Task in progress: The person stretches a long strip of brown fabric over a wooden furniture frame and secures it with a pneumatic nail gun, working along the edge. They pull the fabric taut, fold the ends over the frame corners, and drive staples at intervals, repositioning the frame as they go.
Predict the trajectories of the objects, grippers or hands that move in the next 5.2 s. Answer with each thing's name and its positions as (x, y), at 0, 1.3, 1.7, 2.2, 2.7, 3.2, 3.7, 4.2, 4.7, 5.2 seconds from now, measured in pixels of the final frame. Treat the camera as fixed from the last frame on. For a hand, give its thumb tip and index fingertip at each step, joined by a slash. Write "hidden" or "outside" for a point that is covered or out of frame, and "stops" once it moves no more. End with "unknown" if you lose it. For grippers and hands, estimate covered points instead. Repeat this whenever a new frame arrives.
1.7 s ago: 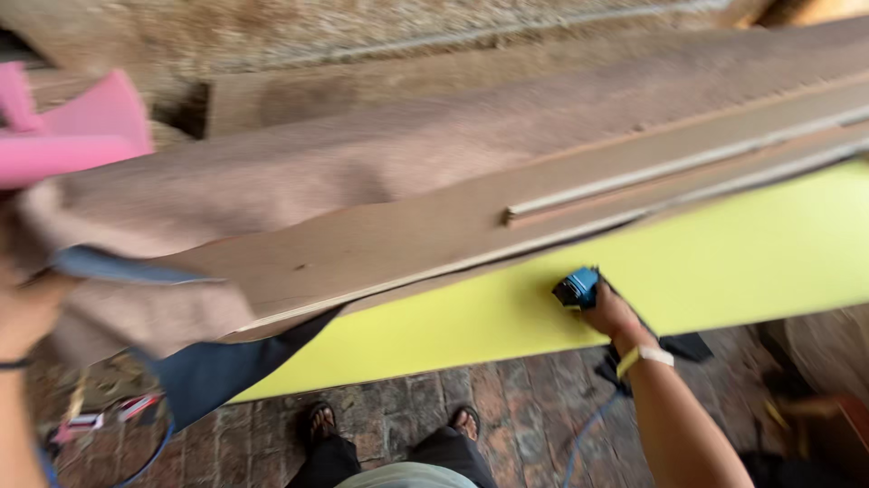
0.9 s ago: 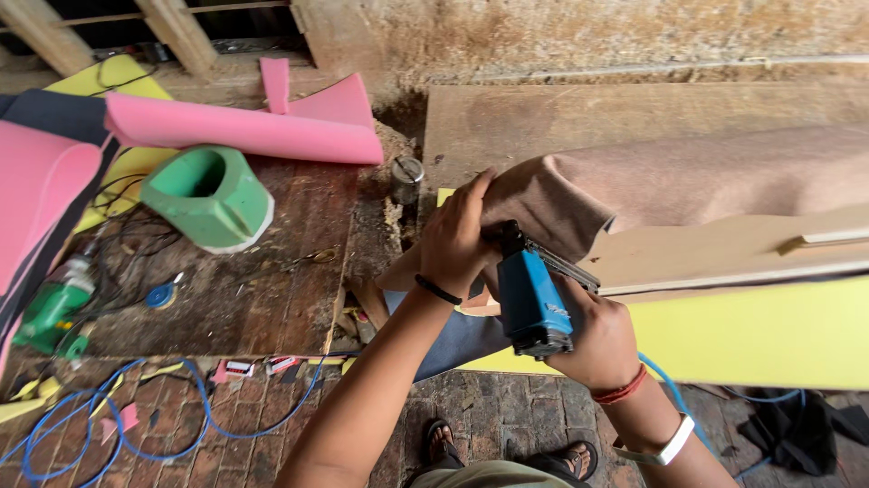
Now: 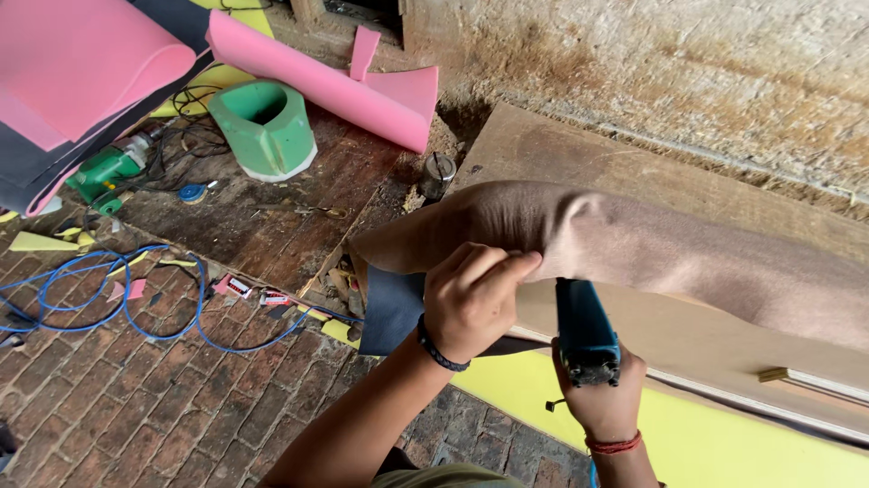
blue pneumatic nail gun: (587, 332) (557, 349) (558, 349) (504, 339) (527, 345) (620, 419) (645, 441) (717, 450) stops
long brown fabric strip: (652, 251) (663, 281) (635, 273) (629, 279) (663, 286) (711, 302) (728, 294) (732, 283) (699, 288) (689, 290)
left hand: (513, 262)/(532, 252) (487, 299)/(482, 279) (516, 290)/(521, 303) (517, 302)/(522, 303) (519, 287)/(512, 308) (497, 278)/(493, 302) (477, 264)/(474, 283) (437, 191)/(441, 209) (615, 218)/(606, 212) (567, 205)/(546, 206)
right hand: (554, 342)/(575, 340) (533, 367)/(567, 327) (535, 364)/(560, 332) (495, 383)/(526, 315) (509, 385)/(550, 334) (615, 446)/(633, 396) (622, 469)/(636, 412) (648, 262)/(623, 257) (603, 314)/(620, 269) (599, 329)/(624, 283)

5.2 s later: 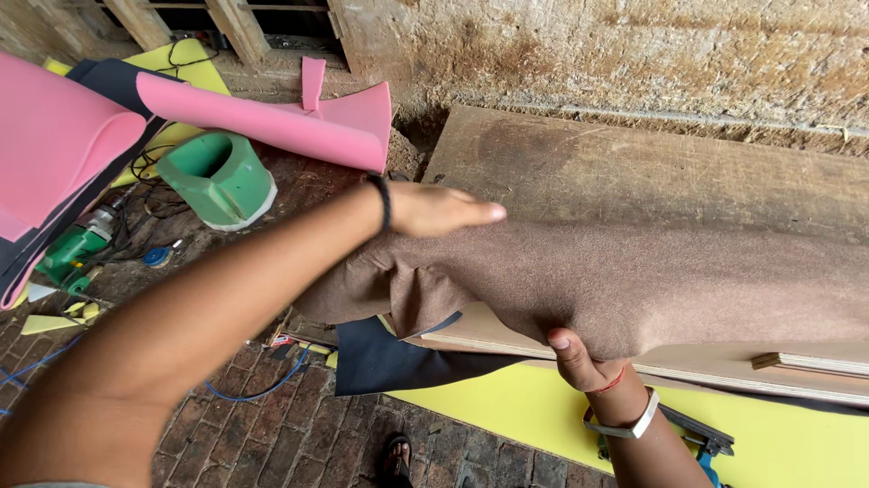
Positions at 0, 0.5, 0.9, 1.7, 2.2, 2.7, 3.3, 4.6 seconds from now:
blue pneumatic nail gun: (690, 442) (690, 442) (690, 442) (591, 431) (539, 394) (535, 381) (467, 371) outside
long brown fabric strip: (638, 285) (708, 295) (726, 298) (758, 289) (765, 300) (717, 292) (702, 303) (784, 320)
long wooden furniture frame: (720, 363) (720, 363) (720, 363) (720, 363) (720, 363) (720, 363) (720, 363) (658, 373)
left hand: (501, 211)/(493, 211) (523, 316)/(564, 216) (532, 304)/(566, 211) (533, 301)/(574, 204) (532, 250)/(601, 212) (484, 287)/(506, 205) (480, 285)/(513, 217) (619, 253)/(662, 268)
right hand: (558, 337)/(576, 284) (545, 317)/(525, 328) (542, 289)/(520, 309) (563, 439)/(577, 432) (515, 385)/(529, 390) (510, 380)/(524, 391) (469, 397)/(485, 368) outside/(818, 334)

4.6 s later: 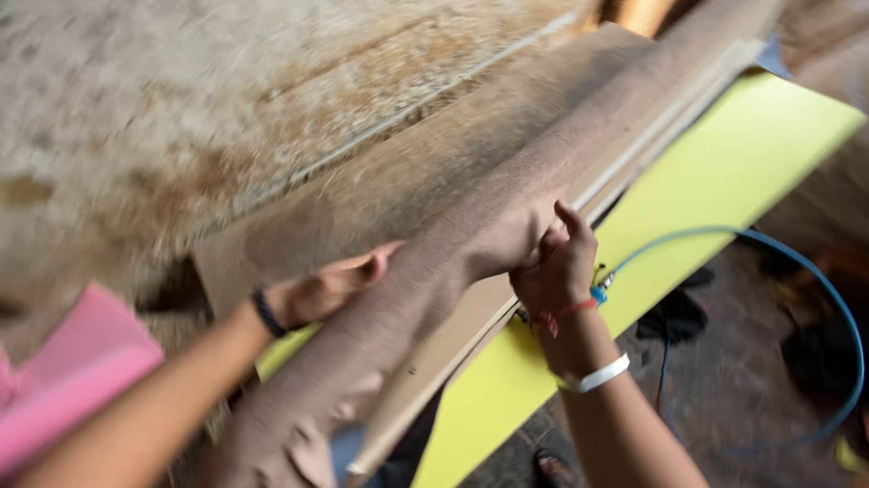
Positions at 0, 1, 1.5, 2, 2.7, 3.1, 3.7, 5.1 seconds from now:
blue pneumatic nail gun: (597, 291) (597, 291) (597, 291) (564, 318) (605, 234) (580, 265) (549, 314) hidden
long brown fabric strip: (496, 217) (536, 209) (541, 146) (551, 149) (577, 134) (578, 136) (565, 149) (603, 234)
long wooden furniture frame: (482, 305) (579, 212) (565, 209) (575, 216) (621, 183) (621, 183) (621, 183) (562, 302)
left hand: (380, 265)/(420, 244) (515, 192)/(527, 163) (503, 219)/(531, 155) (486, 232)/(526, 168) (493, 234)/(540, 167) (491, 241)/(546, 166) (487, 266)/(546, 163) (577, 310)/(564, 238)
right hand: (556, 202)/(516, 208) (581, 227)/(555, 206) (524, 212)/(498, 212) (574, 331)/(546, 299) (570, 241)/(570, 231) (547, 266)/(548, 262) (560, 335)/(547, 308) (605, 302)/(582, 297)

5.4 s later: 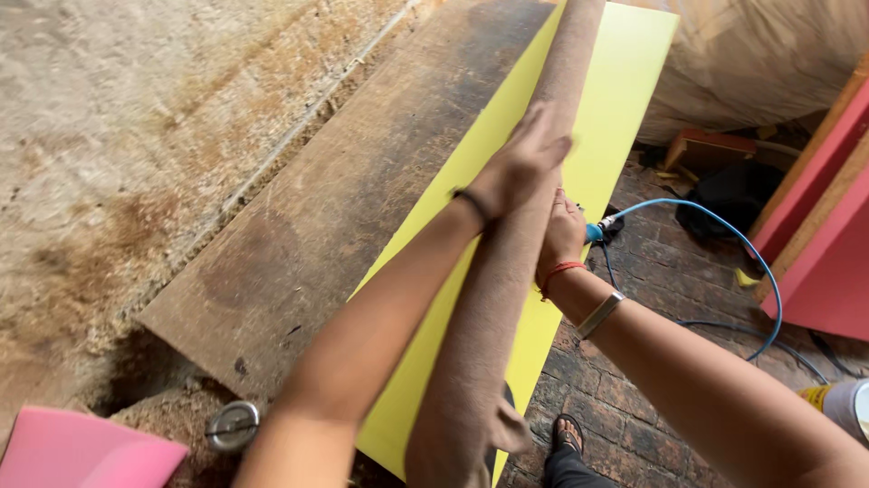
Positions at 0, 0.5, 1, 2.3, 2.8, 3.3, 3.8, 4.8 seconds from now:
blue pneumatic nail gun: (592, 233) (592, 233) (592, 233) (551, 181) (532, 215) (517, 239) (546, 257) (522, 238)
long brown fabric strip: (530, 203) (483, 132) (469, 109) (491, 90) (492, 91) (478, 115) (477, 119) (445, 160)
long wooden furniture frame: (532, 224) (508, 161) (515, 149) stops
left hand: (576, 132)/(551, 93) (478, 190)/(469, 123) (437, 215)/(437, 123) (436, 217)/(451, 116) (435, 246)/(446, 124) (425, 216)/(419, 157) (428, 200)/(419, 155) (382, 381)/(313, 334)
right hand: (561, 189)/(533, 192) (487, 185)/(469, 198) (496, 256)/(490, 240) (516, 213)/(509, 189) (494, 248)/(486, 229) (484, 277)/(487, 268) (495, 289)/(490, 276) (490, 274)/(486, 256)

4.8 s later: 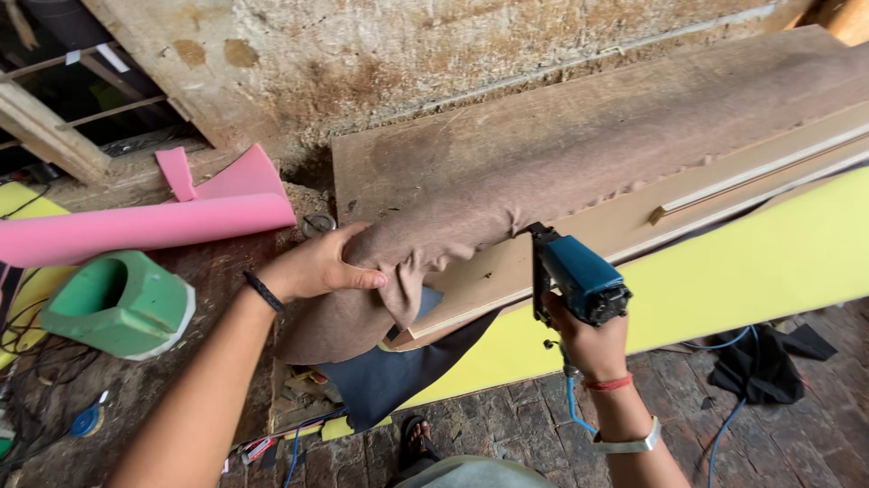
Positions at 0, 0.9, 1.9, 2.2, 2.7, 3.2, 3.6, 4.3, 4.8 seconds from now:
blue pneumatic nail gun: (576, 277) (788, 356) outside outside outside stops
long brown fabric strip: (584, 169) (817, 102) outside outside outside outside outside outside outside
left hand: (386, 285)/(385, 225) (718, 161)/(742, 78) outside outside outside outside outside outside outside
right hand: (548, 298)/(560, 283) (723, 374)/(732, 373) outside outside outside outside outside outside outside

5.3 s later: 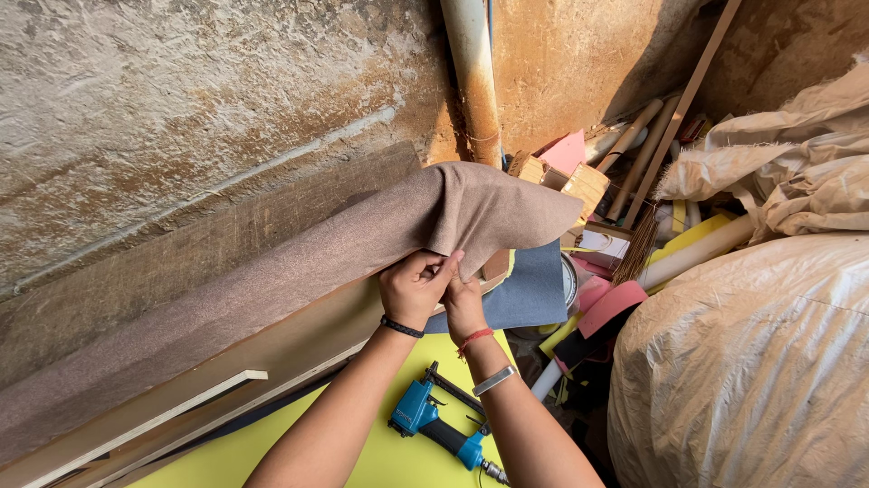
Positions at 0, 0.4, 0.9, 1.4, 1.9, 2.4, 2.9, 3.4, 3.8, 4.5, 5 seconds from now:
blue pneumatic nail gun: (434, 416) (434, 416) (434, 416) (434, 416) (433, 407) (504, 344) (524, 281) (524, 280) (520, 279) (529, 268) (527, 262)
long brown fabric strip: (258, 296) (258, 287) (285, 291) (280, 284) (281, 287) (270, 292) (271, 294) (263, 298) (267, 294) (257, 295) (267, 284)
left hand: (455, 255)/(438, 266) (474, 255)/(451, 266) (480, 253)/(467, 240) (468, 247)/(457, 239) (463, 250)/(455, 263) (468, 248)/(455, 259) (465, 245)/(454, 250) (461, 248)/(451, 255) (456, 248)/(446, 256) (497, 223)/(459, 207) (459, 235)/(446, 238)
right hand: (453, 262)/(437, 260) (458, 273)/(445, 272) (558, 223)/(545, 222) (481, 152)/(465, 162) (425, 451)/(434, 406) (482, 366)/(489, 357) (497, 305)/(500, 286) (494, 304)/(496, 275) (492, 305)/(492, 279) (493, 288)/(495, 275) (496, 282)/(500, 266)

